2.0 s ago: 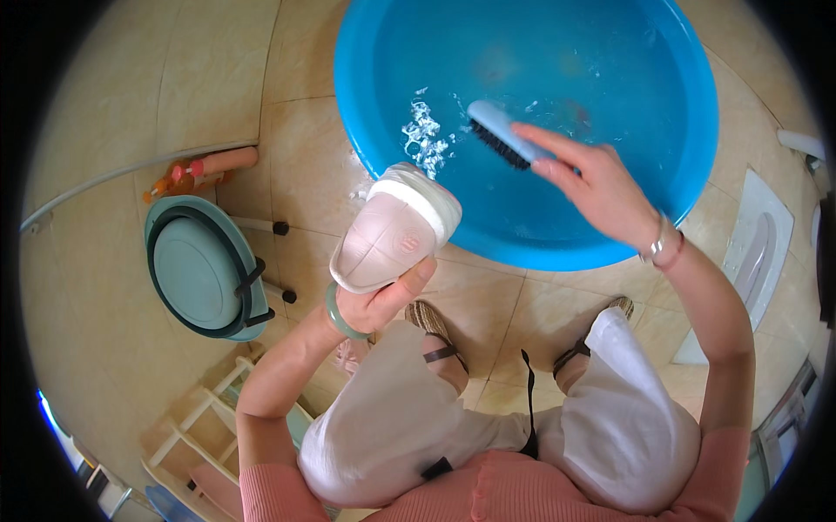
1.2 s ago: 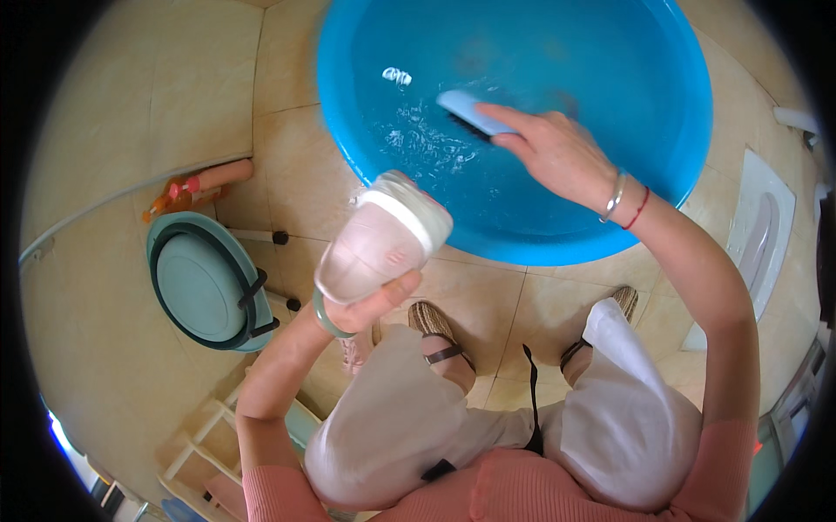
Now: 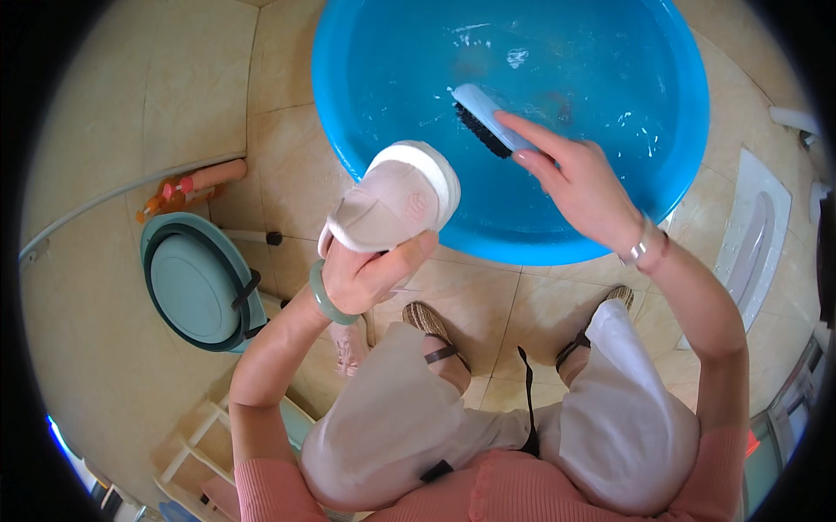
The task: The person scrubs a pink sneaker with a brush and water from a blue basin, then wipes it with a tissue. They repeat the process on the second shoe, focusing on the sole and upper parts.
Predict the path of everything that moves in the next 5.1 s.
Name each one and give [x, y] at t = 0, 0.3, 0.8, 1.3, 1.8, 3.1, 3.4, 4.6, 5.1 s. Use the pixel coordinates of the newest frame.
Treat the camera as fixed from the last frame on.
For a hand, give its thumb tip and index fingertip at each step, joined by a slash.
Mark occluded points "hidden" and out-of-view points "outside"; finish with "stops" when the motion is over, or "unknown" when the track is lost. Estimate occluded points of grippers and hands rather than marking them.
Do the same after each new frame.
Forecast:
pink sneaker: [392, 205] [415, 205] [382, 209] [376, 214] [389, 245] [412, 240] [411, 242] [387, 242] [390, 245]
light blue scrub brush: [494, 124] [492, 168] [494, 89] [396, 123] [502, 97] [441, 84] [456, 146] [482, 193] [481, 180]
left hand: [426, 250]/[432, 214] [453, 241]/[457, 210] [407, 255]/[409, 192] [379, 200]/[385, 159] [312, 143]/[369, 147] [322, 149]/[376, 140] [316, 150]/[377, 147] [273, 186]/[339, 165] [297, 206]/[337, 186]
right hand: [524, 160]/[507, 123] [533, 224]/[511, 167] [524, 123]/[502, 92] [448, 165]/[417, 124] [524, 125]/[508, 91] [454, 99]/[441, 75] [492, 189]/[474, 137] [495, 271]/[494, 175] [496, 243]/[494, 168]

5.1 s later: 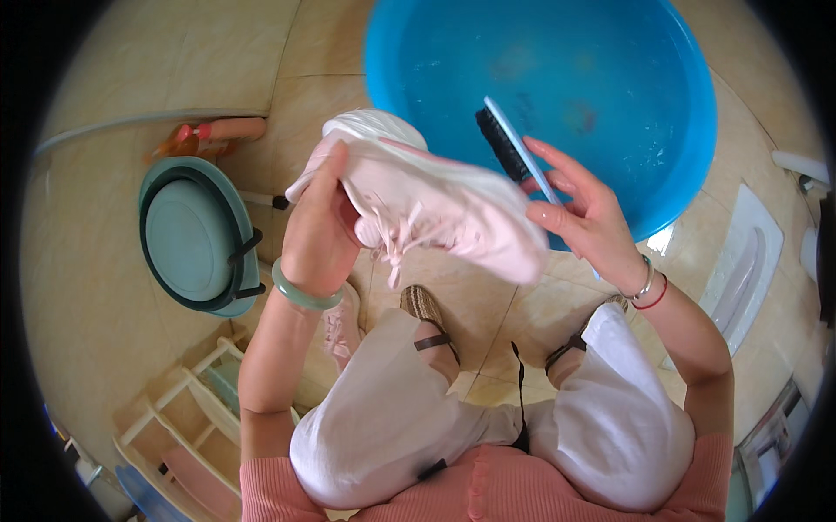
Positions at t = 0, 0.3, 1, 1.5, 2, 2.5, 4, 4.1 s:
pink sneaker: [425, 200] [445, 187] [448, 216] [436, 225] [438, 222] [448, 206] [429, 168] [429, 169]
light blue scrub brush: [519, 154] [539, 142] [544, 92] [536, 178] [584, 197] [598, 191] [451, 60] [452, 60]
left hand: [340, 146]/[379, 139] [414, 200]/[426, 165] [462, 252]/[460, 218] [461, 266]/[479, 245] [456, 262]/[465, 244] [451, 246]/[455, 225] [383, 165]/[425, 143] [382, 164]/[424, 141]
right hand: [527, 210]/[529, 148] [540, 220]/[547, 139] [576, 131]/[555, 93] [581, 207]/[552, 170] [612, 219]/[588, 183] [628, 218]/[609, 182] [485, 132]/[478, 84] [484, 129]/[477, 81]

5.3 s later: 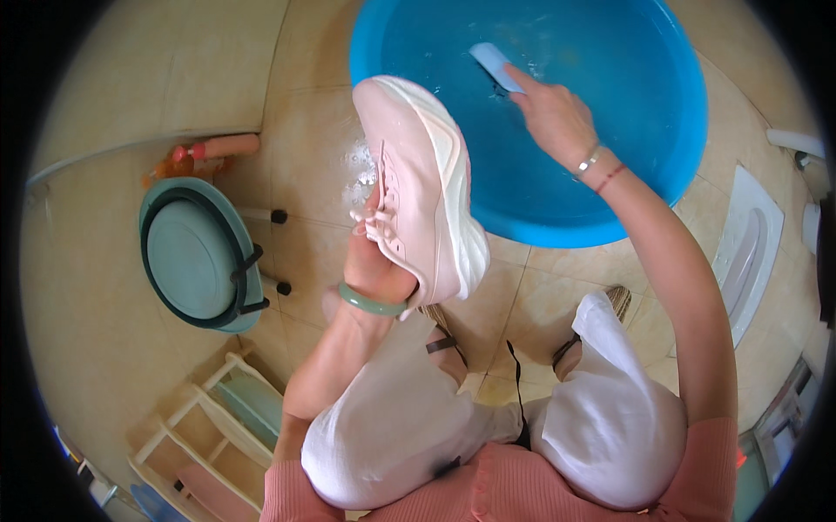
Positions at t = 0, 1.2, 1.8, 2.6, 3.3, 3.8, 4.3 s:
pink sneaker: [421, 189] [422, 189] [383, 169] [396, 179] [413, 175] [352, 201] [354, 212]
light blue scrub brush: [502, 72] [427, 62] [488, 190] [512, 110] [422, 54] [555, 75] hidden
left hand: [380, 188]/[413, 162] [381, 182]/[413, 160] [338, 173]/[357, 143] [351, 184]/[380, 157] [373, 181]/[406, 157] [331, 206]/[349, 199] [312, 241]/[331, 235]
right hand: [514, 99]/[507, 74] [457, 99]/[450, 71] [516, 235]/[506, 186] [534, 142]/[526, 108] [453, 80]/[446, 55] [578, 99]/[567, 72] [508, 77]/[502, 76]

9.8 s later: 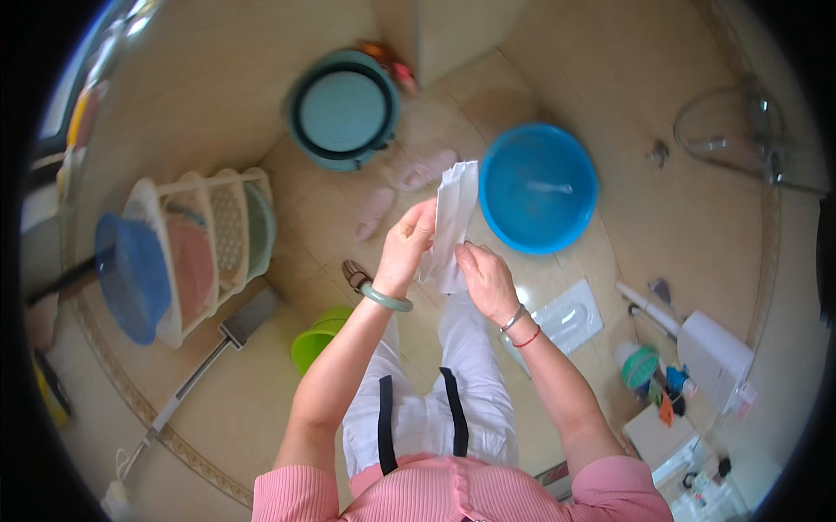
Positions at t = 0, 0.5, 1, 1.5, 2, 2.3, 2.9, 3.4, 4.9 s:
pink sneaker: [427, 170] [427, 170] [427, 170] [427, 170] [427, 170] [425, 166] [434, 167] [468, 176] [477, 178]
white tissue: [453, 222] [524, 230] [508, 199] [495, 190] [504, 188] [499, 193] [503, 203] [513, 189] [499, 164]
left hand: [443, 217]/[441, 208] [507, 221]/[503, 215] [491, 202]/[494, 201] [498, 195]/[504, 194] [428, 174]/[429, 168] [400, 169]/[401, 171] [420, 159]/[430, 160] [451, 168]/[465, 169] [469, 184]/[477, 182]
right hand: [457, 250]/[457, 258] [529, 229]/[535, 227] [499, 198]/[508, 187] [510, 187]/[503, 184] [510, 181]/[509, 177] [508, 185]/[504, 178] [505, 187]/[498, 188] [520, 179]/[511, 179] [496, 171]/[500, 163]

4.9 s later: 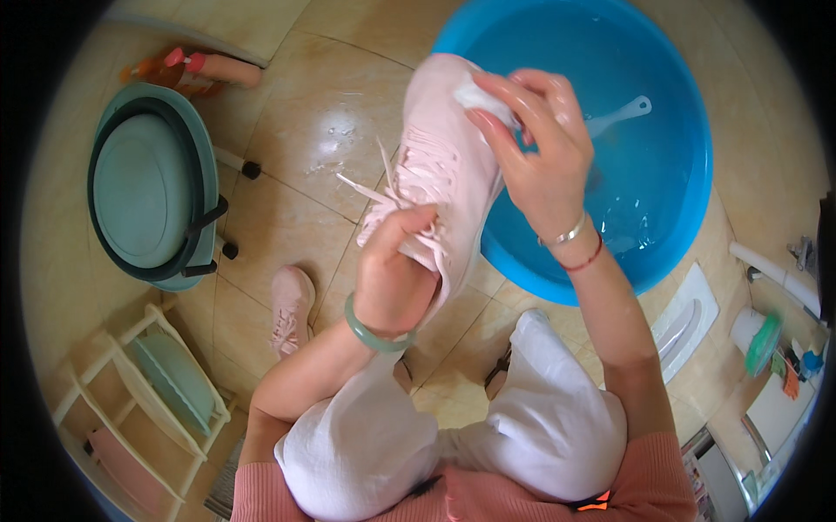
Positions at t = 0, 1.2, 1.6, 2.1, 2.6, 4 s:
pink sneaker: [441, 176] [437, 181] [469, 218] [462, 243] [460, 270] [444, 263]
white tissue: [485, 100] [473, 151] [510, 67] [558, 101] [561, 158] [527, 123]
left hand: [419, 209]/[445, 190] [404, 197]/[450, 174] [377, 227]/[447, 204] [351, 265]/[400, 240] [460, 258]/[475, 221] [433, 266]/[445, 226]
right hand: [488, 129]/[487, 96] [488, 161]/[481, 129] [529, 46]/[488, 29] [574, 104]/[546, 63] [582, 171]/[541, 104] [521, 143]/[533, 106]

